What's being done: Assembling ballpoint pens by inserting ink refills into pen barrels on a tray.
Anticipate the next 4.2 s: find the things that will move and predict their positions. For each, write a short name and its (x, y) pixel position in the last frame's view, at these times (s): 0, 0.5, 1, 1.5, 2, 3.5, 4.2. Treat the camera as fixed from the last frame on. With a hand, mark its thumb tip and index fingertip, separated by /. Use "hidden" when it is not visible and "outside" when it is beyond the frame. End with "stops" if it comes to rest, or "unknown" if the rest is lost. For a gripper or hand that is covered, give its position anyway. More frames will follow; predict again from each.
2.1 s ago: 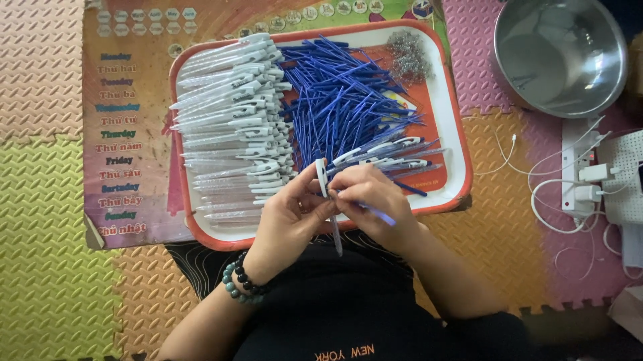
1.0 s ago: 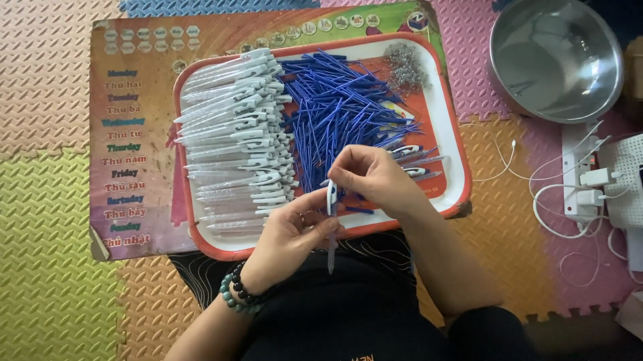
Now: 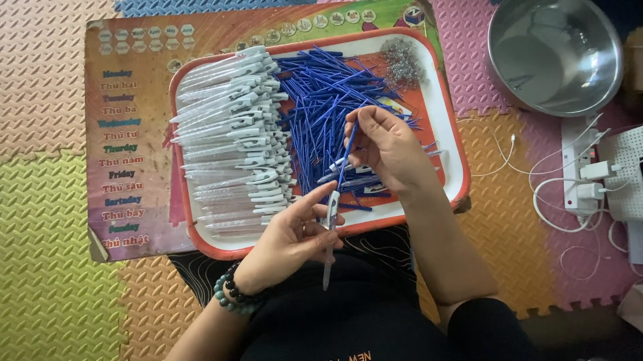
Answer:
clear pen barrel with white clip: (331, 239) (325, 233) (315, 233) (277, 220) (267, 202) (260, 237) (241, 201)
blue ink refill: hidden hidden (337, 166) (328, 170) (318, 173) (343, 162) (450, 47)
blue ink refill: (348, 153) (330, 160) hidden hidden hidden hidden hidden
left hand: (335, 235)/(332, 181) (326, 229)/(321, 174) (314, 215)/(323, 191) (281, 193)/(297, 190) (262, 186)/(287, 187) (265, 215)/(279, 202) (238, 212)/(249, 201)
right hand: (364, 109)/(351, 117) (347, 136)/(337, 134) (348, 147)/(341, 152) (342, 153)/(340, 158) (337, 153)/(334, 158) (311, 182)/(330, 168) (417, 56)/(427, 49)

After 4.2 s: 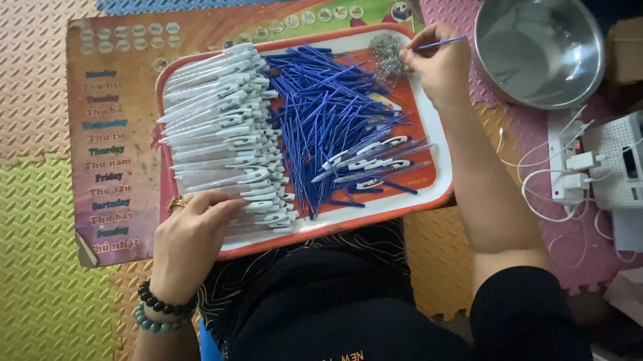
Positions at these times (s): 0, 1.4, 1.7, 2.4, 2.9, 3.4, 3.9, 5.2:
clear pen barrel with white clip: hidden (360, 146) (333, 181) (317, 209) (316, 207) (318, 207) (317, 205) (319, 215)
blue ink refill: (437, 44) (392, 202) (384, 200) (363, 195) (364, 198) (362, 199) (361, 219) (373, 156)
blue ink refill: hidden (360, 146) (333, 181) (318, 212) stops
right hand: (404, 54)/(414, 47) (360, 170)/(355, 166) (334, 225)/(341, 222) (332, 201)/(340, 195) (323, 197)/(335, 196) (318, 199)/(334, 198) (316, 200)/(325, 203) (343, 164)/(332, 158)

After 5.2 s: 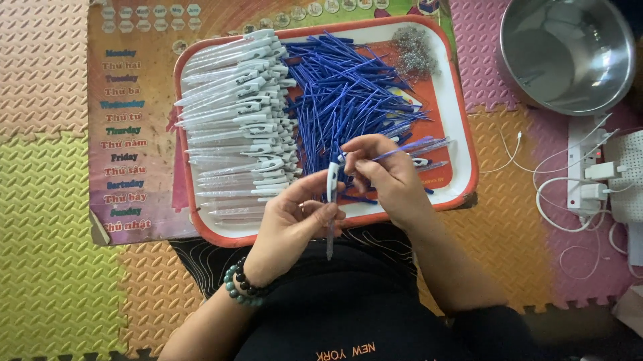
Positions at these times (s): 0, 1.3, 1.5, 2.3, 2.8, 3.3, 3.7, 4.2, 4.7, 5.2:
clear pen barrel with white clip: (331, 210) (329, 229) (329, 234) (327, 234) (292, 233) (260, 225) (258, 220) (268, 177) (86, 157) (76, 155)
blue ink refill: (390, 153) (394, 103) (395, 94) (341, 160) (338, 172) (316, 182) (320, 183) (344, 178) (367, 158) (377, 151)
blue ink refill: (332, 206) (342, 157) (346, 140) hidden hidden hidden hidden hidden hidden hidden
left hand: (334, 207)/(329, 170) (333, 223)/(332, 174) (332, 226)/(331, 174) (330, 224)/(326, 171) (304, 201)/(316, 190) (277, 188)/(282, 201) (274, 186)/(285, 193) (286, 202)/(297, 173) (129, 152)/(124, 149) (121, 155)/(119, 149)
right hand: (358, 160)/(347, 152) (356, 102)/(343, 112) (357, 93)/(352, 111) (340, 153)/(333, 167) (350, 147)/(339, 160) (338, 164)/(323, 171) (343, 160)/(329, 168) (354, 160)/(344, 167) (371, 151)/(362, 154) (378, 148)/(372, 148)

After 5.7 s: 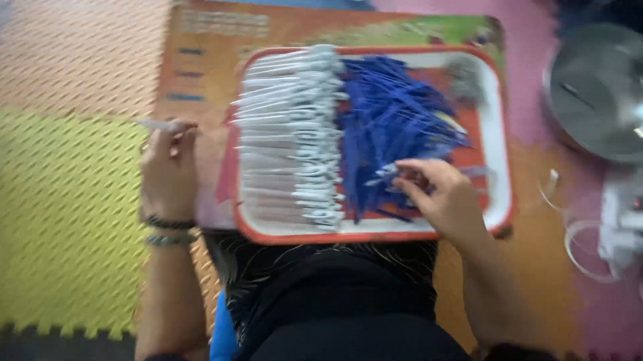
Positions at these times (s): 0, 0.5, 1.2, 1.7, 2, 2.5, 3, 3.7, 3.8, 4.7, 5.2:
clear pen barrel with white clip: (166, 125) (185, 131) (176, 98) (256, 106) (261, 109) (265, 119) (172, 104) (152, 122) (145, 109) (151, 152) (224, 157)
left hand: (194, 144)/(196, 132) (194, 130)/(196, 124) (205, 124)/(193, 93) (273, 133)/(273, 96) (274, 131)/(281, 98) (253, 122)/(274, 107) (197, 107)/(193, 103) (178, 126)/(176, 122) (172, 130)/(174, 124) (179, 173)/(90, 139) (228, 164)/(221, 146)
right hand: (398, 186)/(400, 165) (489, 50)/(500, 47) (508, 19)/outside (381, 76)/(386, 53) (347, 125)/(345, 106) (334, 142)/(333, 130) (346, 142)/(348, 130) (345, 142)/(348, 133) (335, 145)/(334, 134) (374, 83)/(381, 71) (505, 11)/(504, 2)

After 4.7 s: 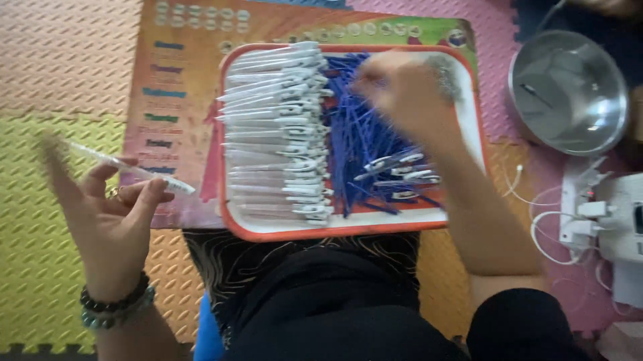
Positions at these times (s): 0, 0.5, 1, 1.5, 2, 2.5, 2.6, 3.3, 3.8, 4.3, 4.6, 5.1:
clear pen barrel with white clip: (129, 166) (207, 169) (259, 169) (275, 176) hidden hidden hidden hidden hidden hidden hidden hidden
clear pen barrel with white clip: hidden hidden hidden hidden hidden (398, 176) (402, 172) (334, 155) (353, 238) (351, 206) (350, 202) (352, 201)
blue ink refill: hidden hidden hidden hidden hidden (482, 165) (482, 163) (421, 184) (409, 191) (411, 185) (399, 192) (400, 195)
blue ink refill: hidden hidden hidden hidden hidden (398, 176) (402, 172) (334, 155) (353, 238) (352, 210) (351, 206) (353, 204)
left hand: (159, 187)/(62, 156) (211, 176)/(203, 157) (261, 174)/(272, 160) (266, 184)/(278, 172) (352, 171)/(369, 163) (384, 180)/(385, 173) (387, 176)/(388, 169) (302, 141)/(303, 131) (350, 229)/(364, 213) (350, 202)/(351, 172) (351, 200)/(347, 168) (353, 203)/(347, 168)
right hand: (352, 92)/(357, 80) (465, 25)/(463, 17) (440, 34)/(438, 23) (386, 180)/(388, 174) (416, 178)/(415, 177) (464, 168)/(459, 167) (464, 170)/(457, 167) (387, 193)/(394, 190) (387, 213)/(388, 210) (364, 197)/(374, 191) (358, 194)/(374, 189) (356, 193)/(375, 192)

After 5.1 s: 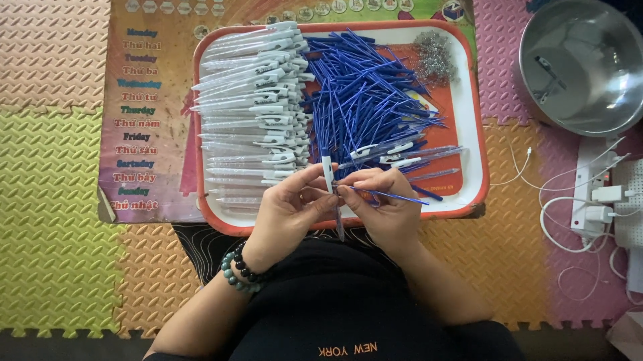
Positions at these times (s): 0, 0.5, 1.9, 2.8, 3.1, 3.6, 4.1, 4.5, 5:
clear pen barrel with white clip: (334, 198) (335, 201) (326, 219) (318, 185) (310, 189) (304, 194) (240, 142) (249, 148) (253, 148)
blue ink refill: (384, 195) (383, 216) (417, 114) (368, 138) (353, 145) (348, 150) (412, 118) (490, 59) (490, 49)
blue ink refill: (335, 202) (336, 205) (370, 139) hidden hidden hidden hidden hidden hidden
left hand: (334, 201)/(330, 161) (335, 200)/(330, 162) (328, 215)/(332, 172) (325, 165)/(336, 161) (319, 167)/(331, 164) (313, 171)/(326, 169) (242, 155)/(226, 106) (251, 158)/(263, 142) (253, 159)/(264, 141)
right hand: (337, 191)/(357, 190) (336, 191)/(348, 198) (380, 111)/(376, 115) (353, 147)/(336, 142) (373, 133)/(355, 129) (371, 134)/(361, 133) (437, 109)/(427, 107) (493, 52)/(506, 49) (486, 42)/(498, 41)

